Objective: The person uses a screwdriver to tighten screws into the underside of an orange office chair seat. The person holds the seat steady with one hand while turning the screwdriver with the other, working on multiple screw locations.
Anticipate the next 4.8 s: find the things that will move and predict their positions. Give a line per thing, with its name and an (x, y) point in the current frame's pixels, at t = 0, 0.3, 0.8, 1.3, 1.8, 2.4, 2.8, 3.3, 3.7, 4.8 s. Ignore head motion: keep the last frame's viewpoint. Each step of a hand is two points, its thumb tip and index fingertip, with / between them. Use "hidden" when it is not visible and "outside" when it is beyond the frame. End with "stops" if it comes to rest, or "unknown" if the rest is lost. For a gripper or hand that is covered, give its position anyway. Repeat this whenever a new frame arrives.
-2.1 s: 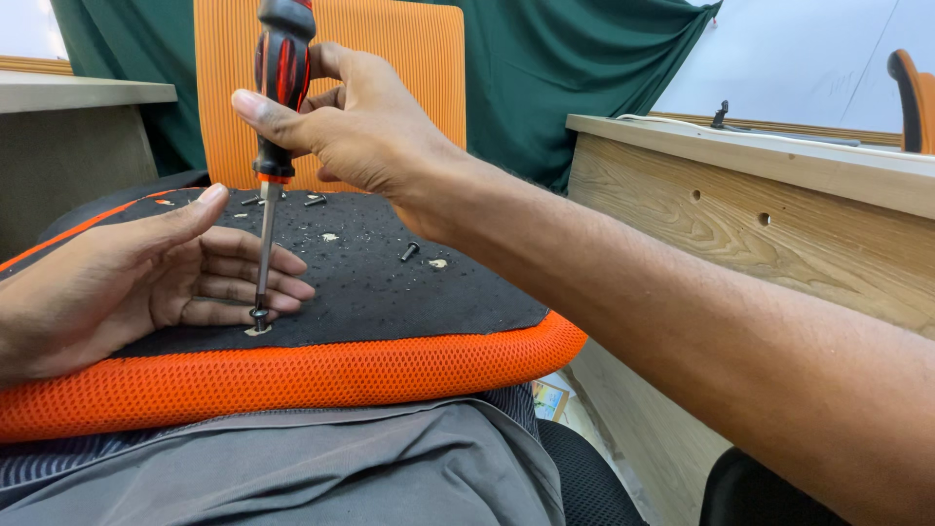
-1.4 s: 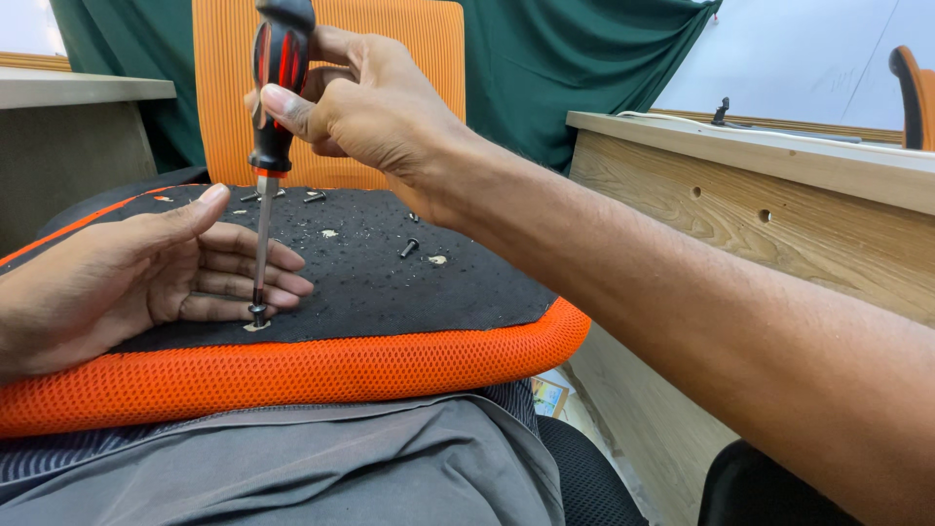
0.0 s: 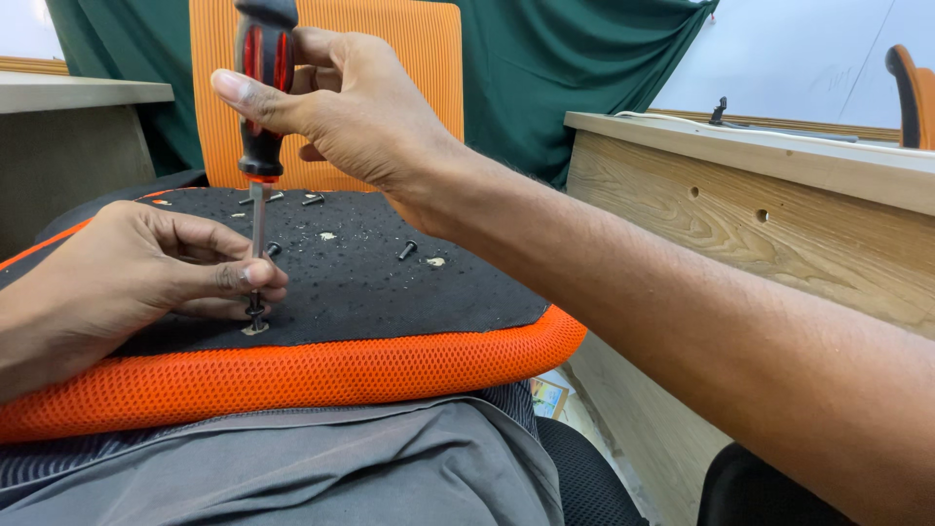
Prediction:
left hand: (260, 271)/(259, 275) (261, 262)/(270, 274) (259, 266)/(262, 271) (255, 260)/(274, 275) (256, 243)/(281, 272) (260, 248)/(277, 264) (264, 254)/(271, 261) (252, 256)/(261, 265) (244, 256)/(266, 267) (265, 264)/(279, 263)
right hand: (217, 91)/(249, 93) (229, 85)/(245, 95) (227, 89)/(231, 79) (250, 85)/(247, 100) (239, 86)/(245, 101) (235, 82)/(248, 81) (236, 86)/(251, 68) (235, 84)/(237, 79) (247, 79)/(243, 88) (258, 92)/(256, 105)

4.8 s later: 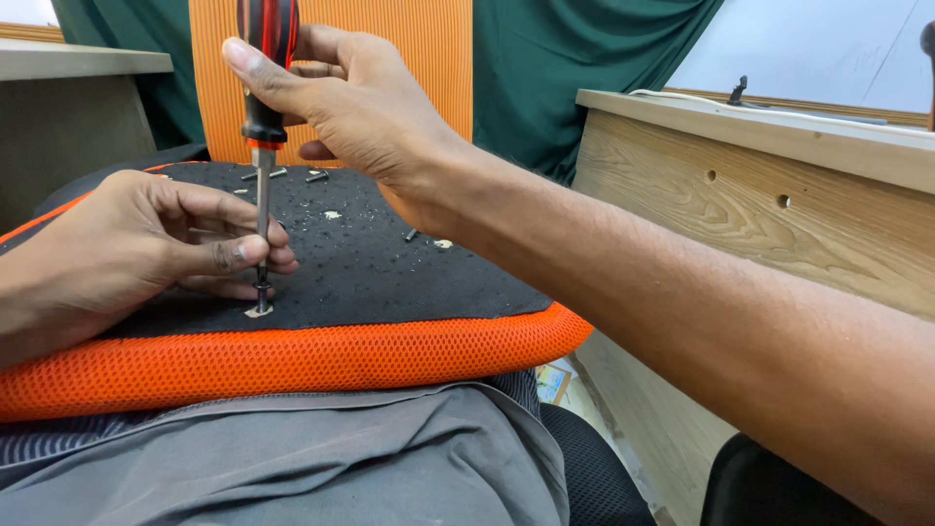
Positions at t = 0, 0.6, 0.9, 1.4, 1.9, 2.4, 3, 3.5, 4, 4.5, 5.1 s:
red and black screwdriver: (263, 123) (242, 125) (278, 114) (413, 55) (368, 100) (74, 132) outside outside outside outside outside
black screw: (262, 298) (261, 291) (259, 287) (294, 264) (305, 256) stops
left hand: (262, 246)/(277, 245) (280, 247)/(251, 258) (276, 290)/(284, 255) (300, 256)/(282, 231) (78, 259)/(102, 252) outside outside outside outside outside outside
right hand: (251, 61)/(249, 76) (231, 68)/(236, 79) (278, 59)/(269, 76) outside/(414, 18) (361, 50)/(379, 76) (38, 58)/(85, 93) outside/(9, 69) outside outside/(3, 51) outside/(11, 48) outside

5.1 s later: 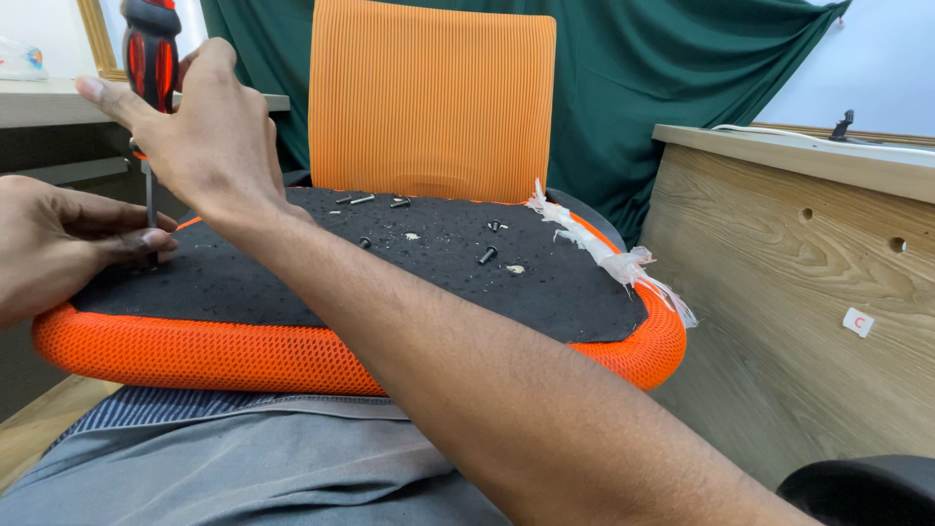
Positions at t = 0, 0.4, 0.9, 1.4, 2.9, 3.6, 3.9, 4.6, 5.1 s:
left hand: (161, 241)/(163, 229) (159, 240)/(157, 229) (151, 236)/(166, 227) (156, 241)/(153, 238) (144, 219)/(155, 215) (144, 212)/(159, 209) (156, 231)/(139, 223) (151, 213)/(160, 217) (141, 214)/(164, 219)
right hand: (88, 91)/(176, 93) (69, 90)/(165, 77) (93, 95)/(143, 118) (117, 102)/(142, 124) (97, 93)/(132, 124) (112, 94)/(153, 127) (110, 83)/(155, 138) (131, 83)/(174, 121) (128, 88)/(149, 124)

